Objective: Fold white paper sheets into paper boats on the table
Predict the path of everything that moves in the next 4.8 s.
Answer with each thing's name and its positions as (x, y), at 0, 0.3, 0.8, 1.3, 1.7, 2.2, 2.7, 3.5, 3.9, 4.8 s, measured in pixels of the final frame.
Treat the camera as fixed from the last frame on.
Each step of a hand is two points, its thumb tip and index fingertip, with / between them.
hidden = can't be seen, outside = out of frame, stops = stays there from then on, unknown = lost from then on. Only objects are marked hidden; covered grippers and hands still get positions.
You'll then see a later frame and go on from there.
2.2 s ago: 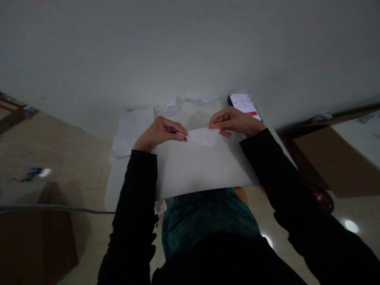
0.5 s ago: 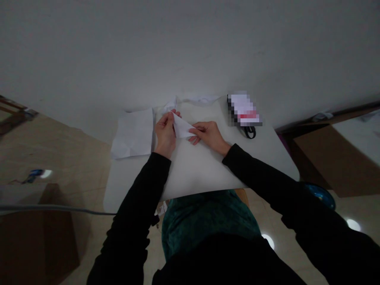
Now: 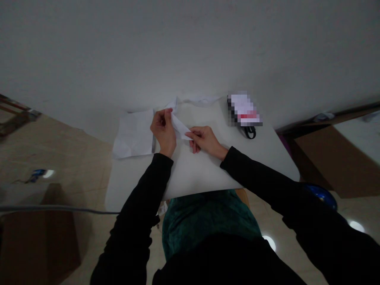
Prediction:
folded white paper: (181, 129) (180, 130) (180, 130) (185, 123) (190, 116) (192, 119) (191, 120) (192, 120) (194, 121) (192, 129)
left hand: (167, 108)/(171, 114) (166, 108)/(167, 117) (167, 108)/(170, 117) (177, 111)/(176, 113) (194, 116)/(189, 120) (193, 118)/(187, 119) (193, 119)/(187, 116) (193, 118)/(188, 117) (195, 119)/(188, 117) (193, 123)/(191, 117)
right hand: (183, 133)/(186, 139) (184, 130)/(187, 138) (186, 129)/(187, 137) (190, 124)/(190, 131) (197, 125)/(193, 118) (193, 121)/(193, 122) (192, 121)/(193, 122) (192, 122)/(193, 123) (194, 120)/(192, 124) (196, 126)/(190, 121)

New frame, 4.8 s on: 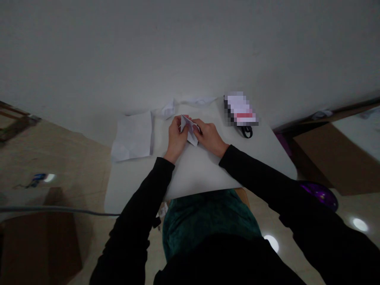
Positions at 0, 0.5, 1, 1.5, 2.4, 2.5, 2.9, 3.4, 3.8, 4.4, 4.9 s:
folded white paper: (189, 131) (192, 125) (186, 116) (194, 128) (196, 134) (196, 134) (192, 123) (191, 115) (193, 129) (196, 135) (197, 137)
left hand: (190, 124)/(188, 118) (182, 121)/(190, 117) (188, 120)/(179, 111) (191, 122)/(193, 122) (194, 126)/(196, 126) (194, 126)/(196, 127) (191, 120)/(189, 125) (186, 116)/(188, 125) (189, 119)/(188, 131) (191, 122)/(190, 128) (197, 129)/(193, 130)
right hand: (193, 127)/(187, 123) (198, 122)/(191, 119) (192, 127)/(188, 117) (194, 118)/(195, 120) (195, 119)/(197, 120) (195, 119)/(198, 120) (192, 122)/(197, 126) (194, 117)/(200, 130) (194, 118)/(198, 127) (193, 123)/(196, 128) (194, 123)/(197, 126)

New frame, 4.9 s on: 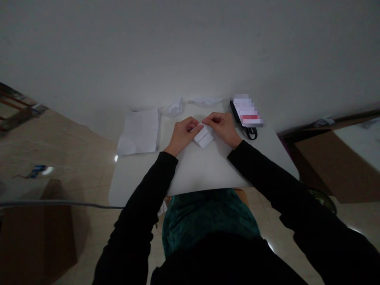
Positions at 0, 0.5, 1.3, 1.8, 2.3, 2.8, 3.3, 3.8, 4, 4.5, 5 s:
folded white paper: (203, 135) (199, 124) (201, 117) (201, 117) (200, 137) (199, 170) stops
left hand: (204, 127)/(199, 128) (194, 116)/(196, 115) (200, 117)/(197, 116) (193, 113)/(195, 122) (191, 136)/(190, 136) (189, 174)/(193, 171) (195, 177)/(198, 174) (192, 169)/(193, 170) (192, 168)/(192, 168) (191, 167)/(190, 165) (196, 168)/(198, 163)
right hand: (202, 121)/(204, 124) (199, 118)/(203, 125) (201, 119)/(205, 127) (204, 115)/(209, 129) (205, 134)/(208, 142) (210, 183)/(202, 169) (207, 170)/(203, 171) (200, 163)/(205, 166) (200, 161)/(206, 165) (201, 159)/(206, 165) (202, 159)/(205, 161)

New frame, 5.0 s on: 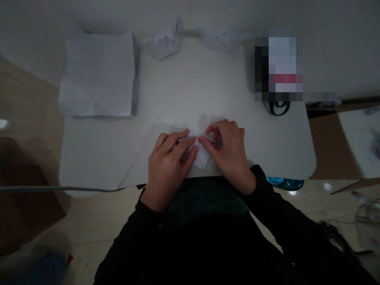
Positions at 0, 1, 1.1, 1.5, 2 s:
left hand: (193, 147)/(196, 140) (199, 144)/(195, 142) (198, 143)/(195, 142) (197, 143)/(195, 142) (184, 151)/(191, 149)
right hand: (202, 135)/(206, 137) (207, 132)/(212, 134) (211, 130)/(217, 131) (226, 140)/(209, 139) (215, 150)/(197, 149)

